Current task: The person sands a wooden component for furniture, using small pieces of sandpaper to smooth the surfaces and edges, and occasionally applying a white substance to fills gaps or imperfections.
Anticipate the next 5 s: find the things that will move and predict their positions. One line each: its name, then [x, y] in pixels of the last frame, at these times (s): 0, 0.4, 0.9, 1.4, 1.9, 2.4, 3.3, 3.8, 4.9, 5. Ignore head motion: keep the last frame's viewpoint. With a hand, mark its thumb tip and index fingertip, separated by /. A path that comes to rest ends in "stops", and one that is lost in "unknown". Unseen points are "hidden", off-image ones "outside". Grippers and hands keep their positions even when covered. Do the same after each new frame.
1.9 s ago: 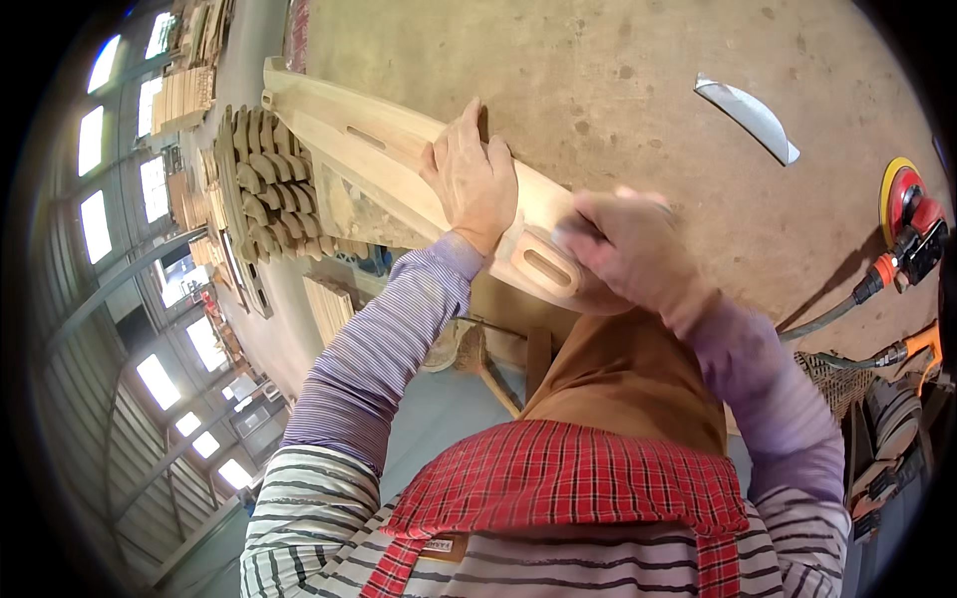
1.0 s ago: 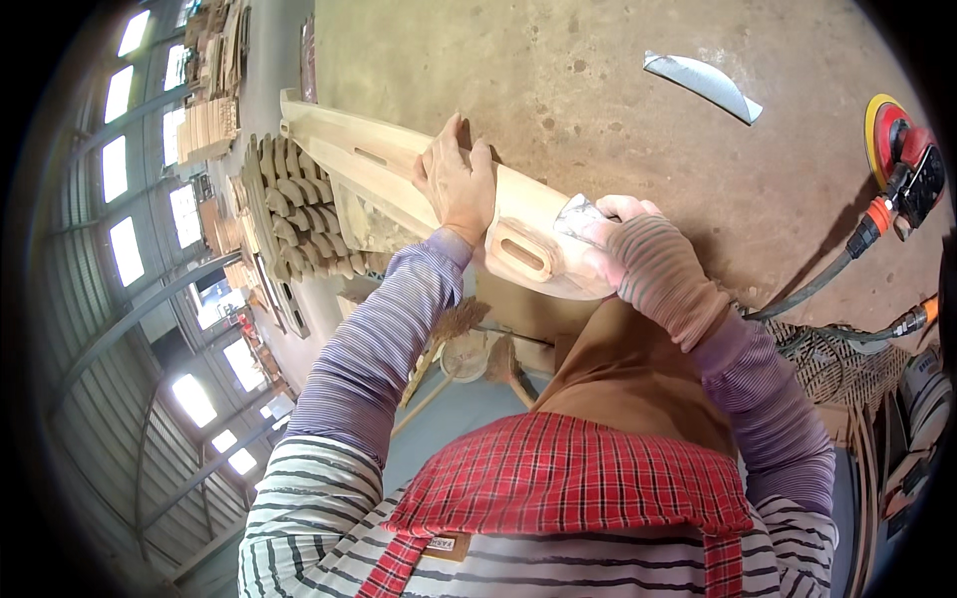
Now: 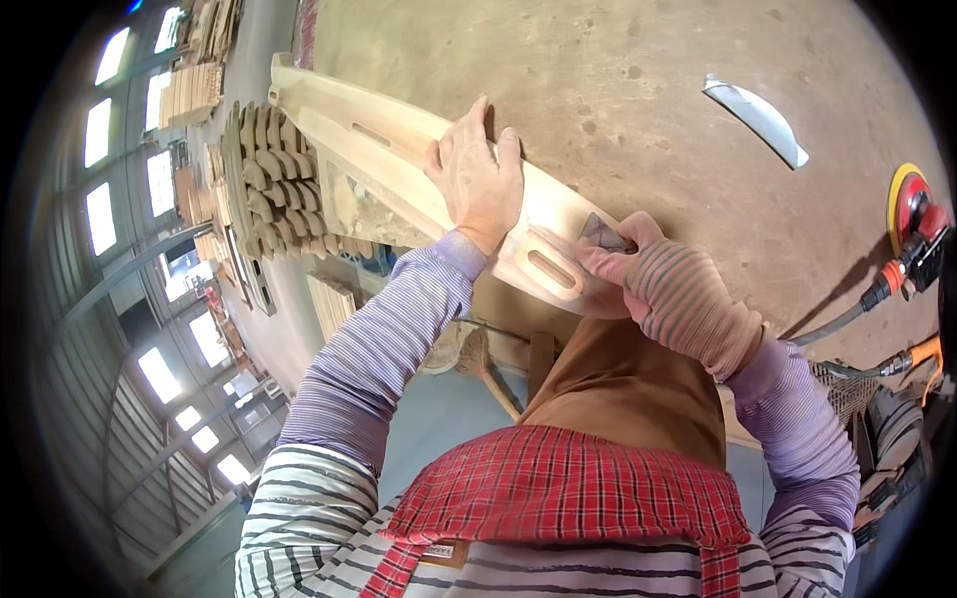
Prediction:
long curved wooden furniture part: [434, 172] [434, 169] [426, 156] [409, 126] [401, 142] [404, 146] [404, 132] stops
triangular folded sandpaper: [603, 235] [649, 141] [798, 32] stops
small white glue bottle: hidden hidden hidden hidden hidden hidden [599, 212] [593, 219] [628, 218] [606, 214]
left hand: [512, 135]/[483, 105] [515, 134]/[494, 106] [526, 193]/[532, 128] [417, 149]/[438, 93] [408, 158]/[410, 121] [401, 164]/[407, 126] [417, 148]/[414, 97] stops
right hand: [602, 269]/[587, 262] [661, 200]/[653, 134] [624, 258]/[684, 269] [590, 201]/[737, 142] unknown

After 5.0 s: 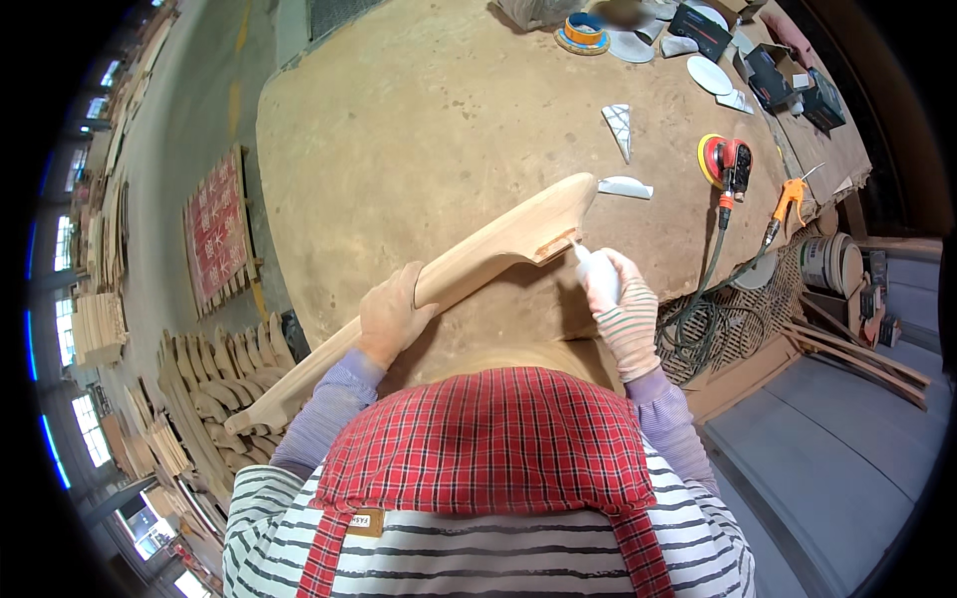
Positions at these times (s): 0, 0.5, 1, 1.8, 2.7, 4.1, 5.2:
long curved wooden furniture part: [426, 293] [424, 292] [425, 290] [431, 302] [451, 316] [460, 364] [467, 359]
triangular folded sandpaper: [618, 127] [618, 127] [618, 127] [618, 127] [664, 308] [597, 377] [604, 356]
small white glue bottle: [597, 275] [574, 283] [594, 271] [592, 24] hidden hidden hidden
left hand: [437, 307]/[423, 267] [436, 304]/[424, 267] [436, 305]/[422, 267] [439, 308]/[440, 269] [505, 276]/[497, 269] [492, 331]/[459, 316] [566, 412]/[513, 353]
right hand: [595, 277]/[607, 252] [572, 289]/[584, 261] [595, 277]/[603, 251] [588, 18]/[610, 13] [669, 300]/[666, 282] [574, 373]/[568, 364] [602, 371]/[587, 365]

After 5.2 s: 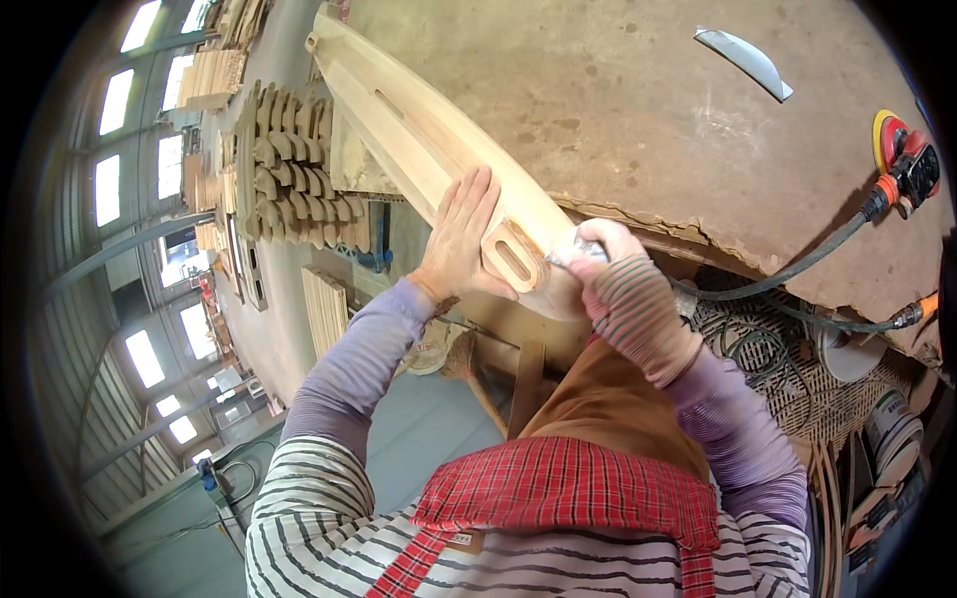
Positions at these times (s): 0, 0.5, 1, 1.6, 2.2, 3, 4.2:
long curved wooden furniture part: [434, 161] [433, 160] [431, 155] [434, 155] [443, 143] stops
triangular folded sandpaper: [580, 250] [574, 250] [535, 218] [532, 212] [773, 68] [820, 9] [820, 9]
long narrow folded sandpaper: [746, 61] [746, 61] [746, 61] [746, 61] [746, 61] [571, 217] [534, 184]
left hand: [519, 301]/[495, 187] [530, 291]/[508, 177] [532, 288]/[509, 171] [531, 289]/[508, 170] [544, 261]/[516, 144] [522, 155]/[519, 113] [518, 149]/[519, 108]
right hand: [579, 276]/[562, 251] [569, 273]/[547, 247] [539, 250]/[532, 229] [546, 245]/[519, 217] [759, 93]/[766, 53] [587, 225]/[591, 226] [552, 192]/[557, 191]

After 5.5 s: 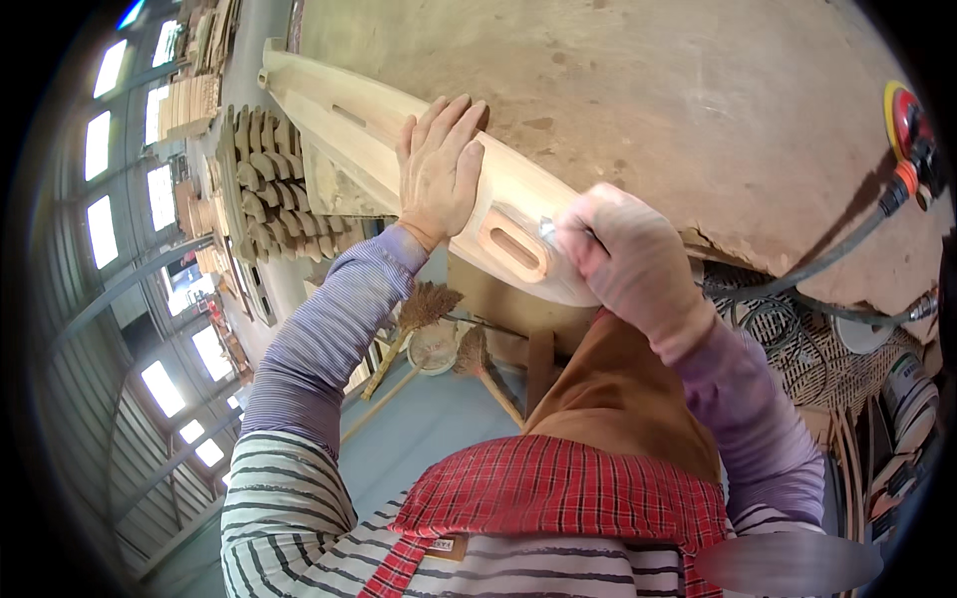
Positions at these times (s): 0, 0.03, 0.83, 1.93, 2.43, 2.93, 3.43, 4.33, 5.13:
long curved wooden furniture part: [411, 157] [410, 156] [411, 153] [413, 147] [410, 151] [413, 150] [408, 106] [368, 108] [379, 85]
long narrow folded sandpaper: [549, 230] [547, 224] [553, 225] [559, 216] [555, 230] [571, 312] [806, 164] [819, 19] [819, 19]
left hand: [476, 146]/[479, 106] [475, 144]/[478, 105] [476, 145]/[479, 106] [484, 143]/[490, 102] [480, 144]/[483, 102] [494, 162]/[494, 117] [584, 177]/[595, 124] [640, 94]/[622, 71] unknown
right hand: [569, 235]/[574, 230] [568, 229]/[573, 223] [559, 233]/[572, 227] [567, 228]/[579, 229] [561, 247]/[575, 251] [576, 344]/[583, 337] [809, 203]/[843, 159] unknown

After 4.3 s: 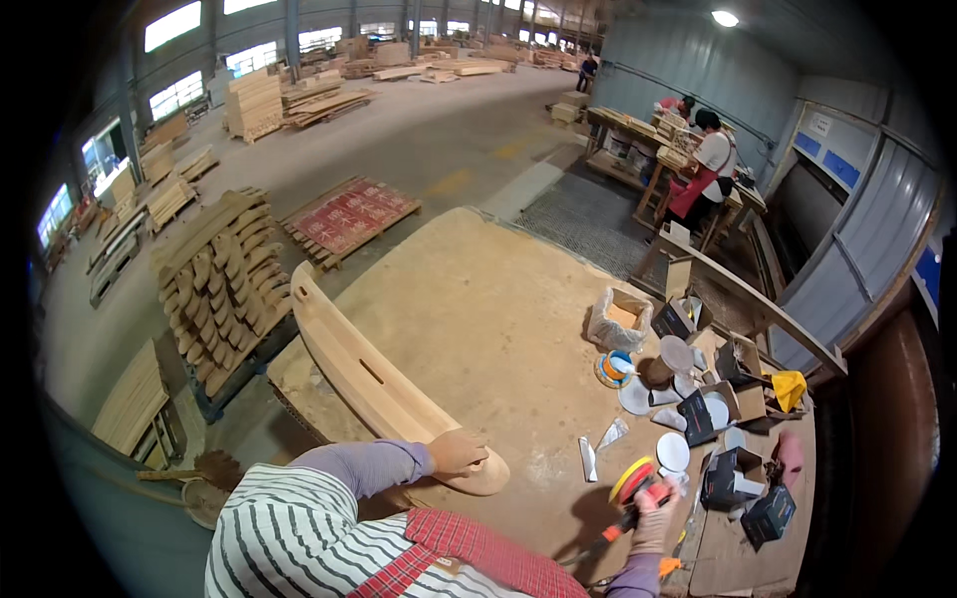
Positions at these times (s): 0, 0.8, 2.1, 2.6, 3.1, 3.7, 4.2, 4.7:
red and yellow orbital sander: [641, 487] [650, 542] [627, 513] stops
worn creased gray sanding disc: hidden [625, 527] [611, 465] outside outside hidden hidden hidden
gray-blue sanding disc: [665, 398] [665, 398] [665, 398] [676, 416] [667, 422] [632, 513] [603, 514] [584, 511]
left hand: [482, 471]/[481, 459] [603, 514]/[600, 511] [595, 454]/[600, 451] [656, 436]/[666, 424] [656, 421]/[662, 408] [607, 525]/[620, 502] [593, 493]/[594, 504] [570, 520]/[573, 516]
right hand: [642, 496]/[669, 478] [665, 536]/[662, 509] [644, 515]/[659, 497] outside outside [630, 513]/[644, 500] [603, 525]/[615, 517] [584, 527]/[583, 525]

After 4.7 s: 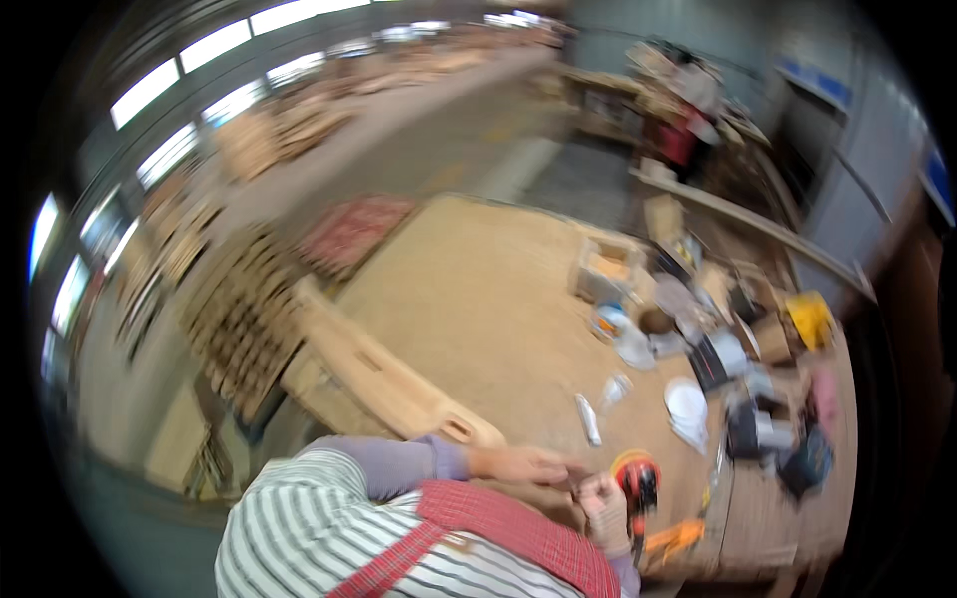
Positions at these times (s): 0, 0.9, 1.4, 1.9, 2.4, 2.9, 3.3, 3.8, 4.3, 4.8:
long narrow folded sandpaper: [589, 420] [589, 420] [589, 420] [589, 420] [589, 420] [589, 420] [589, 420] [686, 420] [708, 419] [708, 419]
red and yellow orbital sander: [636, 481] [641, 482] [598, 491] [591, 490] [573, 490] [673, 491] [684, 485] stops
gray-blue sanding disc: [580, 474] [489, 421] [527, 439] [535, 455] [538, 479] hidden hidden hidden hidden hidden
left hand: [566, 484]/[576, 481] [466, 405]/[500, 410] [497, 410]/[534, 420] [520, 446]/[549, 445] [532, 523]/[580, 477] [502, 464]/[510, 452] [460, 461]/[463, 457] [444, 472]/[446, 469] [446, 480]/[449, 478] [460, 478]/[462, 477]
right hand: [588, 492]/[588, 491] [668, 475]/[656, 453] [625, 490]/[634, 462] [602, 494]/[633, 470] [573, 500]/[625, 478] [668, 489]/[699, 473] [603, 440]/[624, 432] [680, 423]/[695, 408] [728, 366]/[735, 358] [725, 361]/[725, 362]

